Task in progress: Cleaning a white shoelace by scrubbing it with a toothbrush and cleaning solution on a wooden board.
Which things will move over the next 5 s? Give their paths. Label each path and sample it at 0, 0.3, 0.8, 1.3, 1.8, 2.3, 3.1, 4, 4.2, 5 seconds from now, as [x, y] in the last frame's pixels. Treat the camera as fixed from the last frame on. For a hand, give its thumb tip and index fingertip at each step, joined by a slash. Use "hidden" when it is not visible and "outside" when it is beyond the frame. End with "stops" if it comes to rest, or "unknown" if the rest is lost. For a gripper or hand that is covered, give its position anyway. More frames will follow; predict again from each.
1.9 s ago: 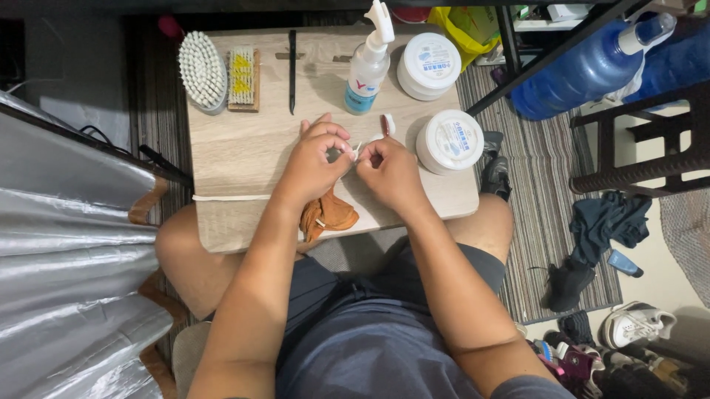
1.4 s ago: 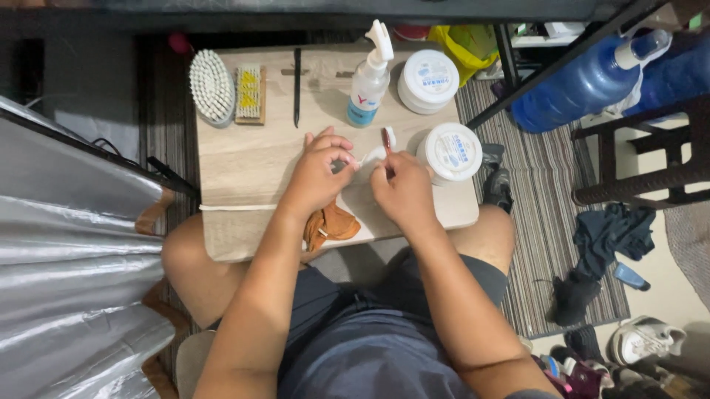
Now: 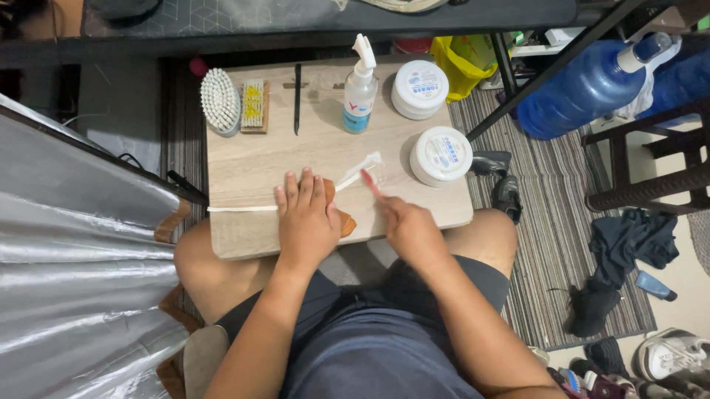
red toothbrush: [377, 193] [351, 203] [348, 204] [354, 197] [357, 196] [356, 198] [368, 194] [349, 208] [370, 193] [362, 195]
right hand: [387, 213]/[381, 206] [368, 222]/[359, 213] [365, 226]/[356, 216] [368, 225]/[364, 210] [373, 221]/[369, 210] [371, 222]/[368, 215] [378, 211]/[376, 204] [366, 226]/[360, 219] [382, 211]/[379, 205] [373, 216]/[371, 209]

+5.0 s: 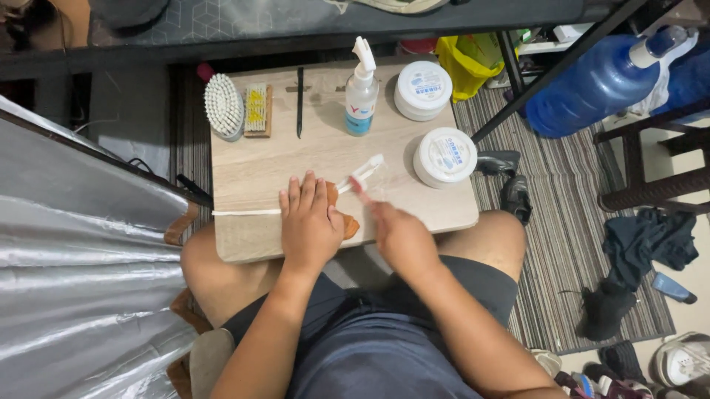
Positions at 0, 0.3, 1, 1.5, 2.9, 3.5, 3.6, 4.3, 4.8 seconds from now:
red toothbrush: [365, 197] [383, 183] [386, 181] [396, 167] [395, 167] [395, 167] [395, 167] hidden hidden
spray bottle with blue label: [359, 99] [359, 99] [359, 99] [359, 99] [395, 137] [416, 241] [416, 241] [396, 190] [346, 101]
right hand: [376, 218]/[374, 210] [388, 201]/[389, 194] [395, 198]/[397, 192] [402, 199]/[404, 177] [394, 116]/[410, 65] [399, 202]/[395, 201] [398, 202]/[394, 201] [375, 159]/[385, 137] [336, 89]/[354, 46]

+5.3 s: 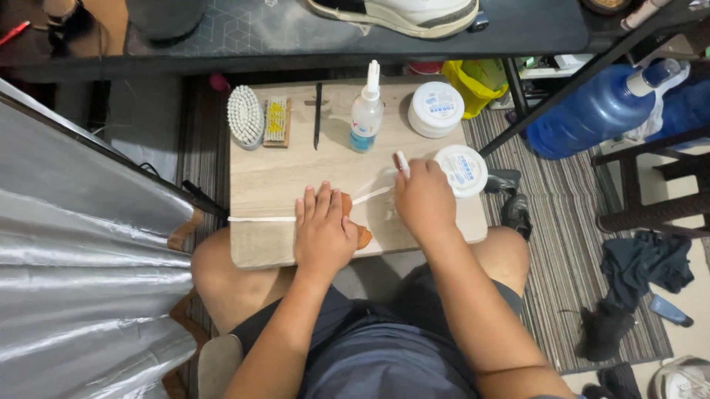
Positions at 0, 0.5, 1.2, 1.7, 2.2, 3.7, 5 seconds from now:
red toothbrush: [402, 170] [410, 186] [395, 201] [391, 201] [400, 195] [375, 211] [408, 209]
left hand: [347, 221]/[337, 191] [345, 219]/[334, 190] [344, 222]/[335, 192] [344, 222]/[334, 192] [344, 221]/[334, 192] [344, 223]/[334, 193] [349, 225]/[351, 192]
right hand: [396, 178]/[411, 169] [415, 209]/[419, 203] [405, 221]/[399, 212] [406, 223]/[403, 216] [413, 219]/[411, 206] [390, 240]/[386, 220] [418, 231]/[415, 216]

